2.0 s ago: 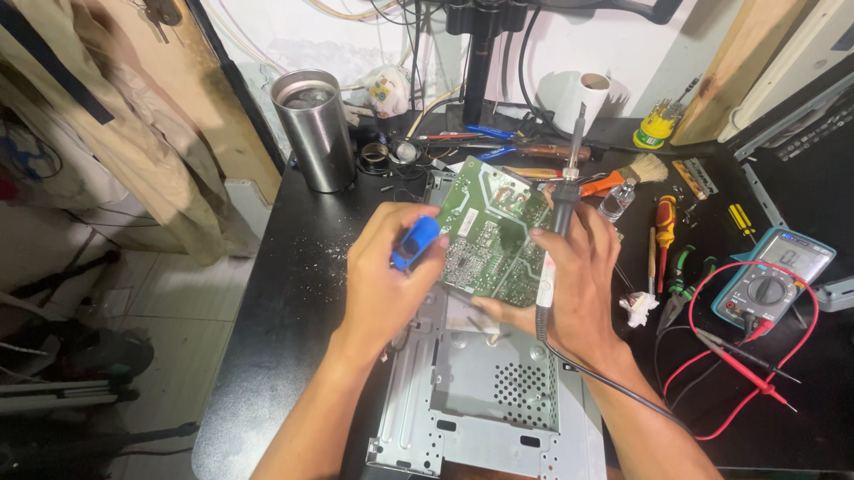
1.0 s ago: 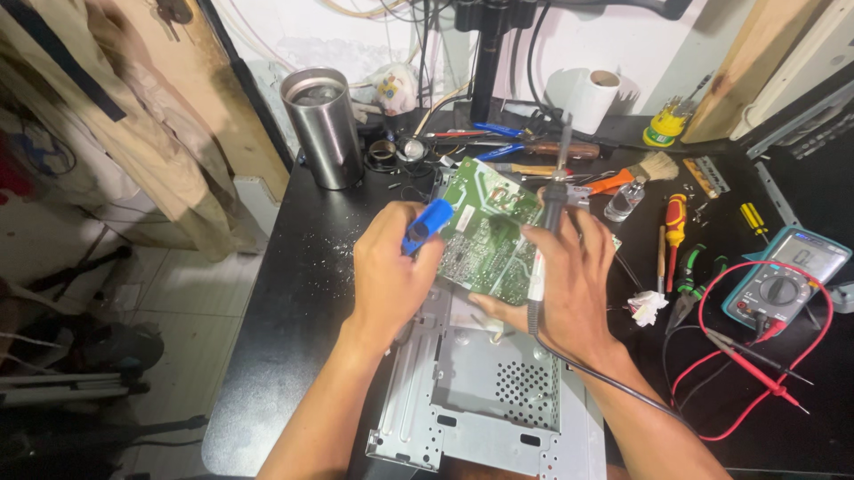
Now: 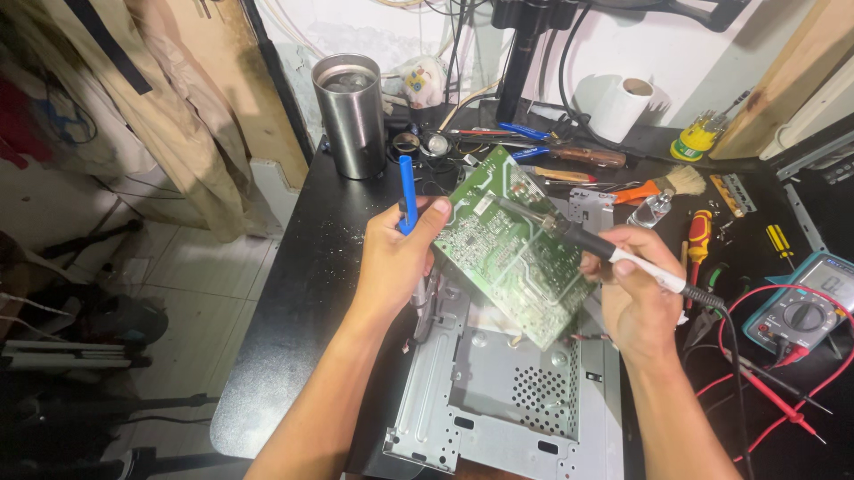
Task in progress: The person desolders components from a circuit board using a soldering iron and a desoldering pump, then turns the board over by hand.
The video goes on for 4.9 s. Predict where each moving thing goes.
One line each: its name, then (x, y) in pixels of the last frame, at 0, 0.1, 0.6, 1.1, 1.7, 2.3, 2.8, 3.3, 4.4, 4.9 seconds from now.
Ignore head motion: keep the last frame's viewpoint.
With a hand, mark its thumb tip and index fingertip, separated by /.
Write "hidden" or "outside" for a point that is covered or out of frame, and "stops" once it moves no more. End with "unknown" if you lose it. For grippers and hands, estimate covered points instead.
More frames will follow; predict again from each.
green and orange circuit board: (514, 248) (516, 251) (519, 244) (520, 244) (519, 245) (507, 231) (519, 235) (512, 246) stops
black and white soldering iron: (596, 245) (596, 244) (594, 248) (593, 248) (594, 244) (591, 221) (589, 226) (568, 234) stops
blue and silver desoldering pump: (410, 229) (412, 230) (416, 233) (417, 234) (416, 235) (403, 227) (419, 233) (435, 239) stops
left hand: (444, 204)/(450, 211) (446, 204)/(450, 211) (453, 212)/(461, 211) (455, 213)/(462, 214) (454, 213)/(463, 214) (434, 201)/(440, 207) (459, 218)/(469, 197) (477, 238)/(478, 210) (483, 252)/(482, 206) (480, 252)/(478, 202)
right hand: (625, 264)/(608, 239) (623, 262)/(604, 242) (622, 264)/(607, 242) (622, 262)/(607, 239) (625, 257)/(602, 233) (517, 308)/(576, 233) (516, 314)/(574, 235) (510, 329)/(559, 242) stops

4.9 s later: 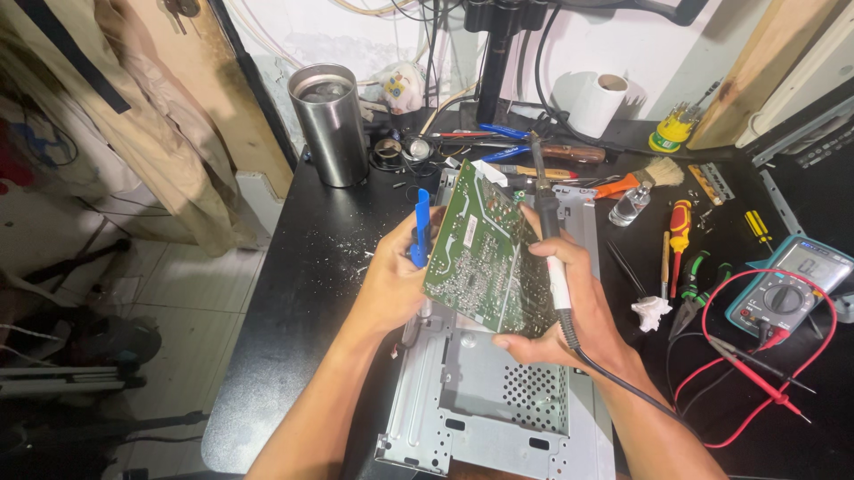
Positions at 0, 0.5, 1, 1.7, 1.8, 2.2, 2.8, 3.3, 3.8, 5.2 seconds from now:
green and orange circuit board: (487, 251) (484, 252) (480, 255) (479, 256) (480, 256) (554, 243) (603, 226) (621, 215) (637, 223) (481, 276)
black and white soldering iron: (551, 236) (552, 238) (551, 238) (553, 241) (554, 241) (597, 260) hidden hidden hidden (526, 264)
blue and silver desoldering pump: (419, 249) (419, 251) (407, 249) (411, 252) (411, 252) (399, 247) (399, 248) (395, 243) (392, 252) (371, 238)
small yellow-taped transformer: hidden hidden hidden hidden hidden (444, 229) (445, 231) (444, 221) (444, 230) (412, 200)
left hand: (461, 257)/(457, 207) (461, 260)/(459, 209) (454, 259)/(450, 218) (458, 266)/(453, 216) (458, 267)/(452, 215) (449, 247)/(442, 209) (452, 248)/(442, 209) (443, 238)/(432, 202) (441, 248)/(434, 208) (403, 215)/(405, 178)
right hand: (495, 338)/(539, 248) (493, 340)/(537, 248) (493, 339)/(534, 252) (492, 339)/(535, 253) (492, 340)/(535, 253) (573, 309)/(572, 230) (666, 260)/(572, 181) (718, 242)/(568, 185) (738, 252)/(583, 185) (501, 336)/(511, 259)

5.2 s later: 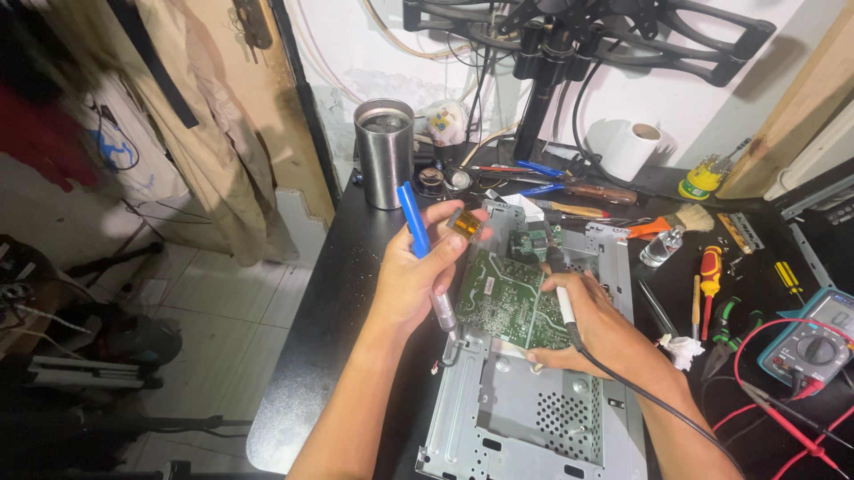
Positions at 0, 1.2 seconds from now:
black and white soldering iron: (562, 293) (584, 275)
blue and silver desoldering pump: (426, 256) (447, 265)
small yellow-taped transformer: (466, 224) (489, 250)
left hand: (458, 238)/(460, 204) (481, 253)/(492, 224)
right hand: (535, 360)/(548, 287) (532, 333)/(564, 278)

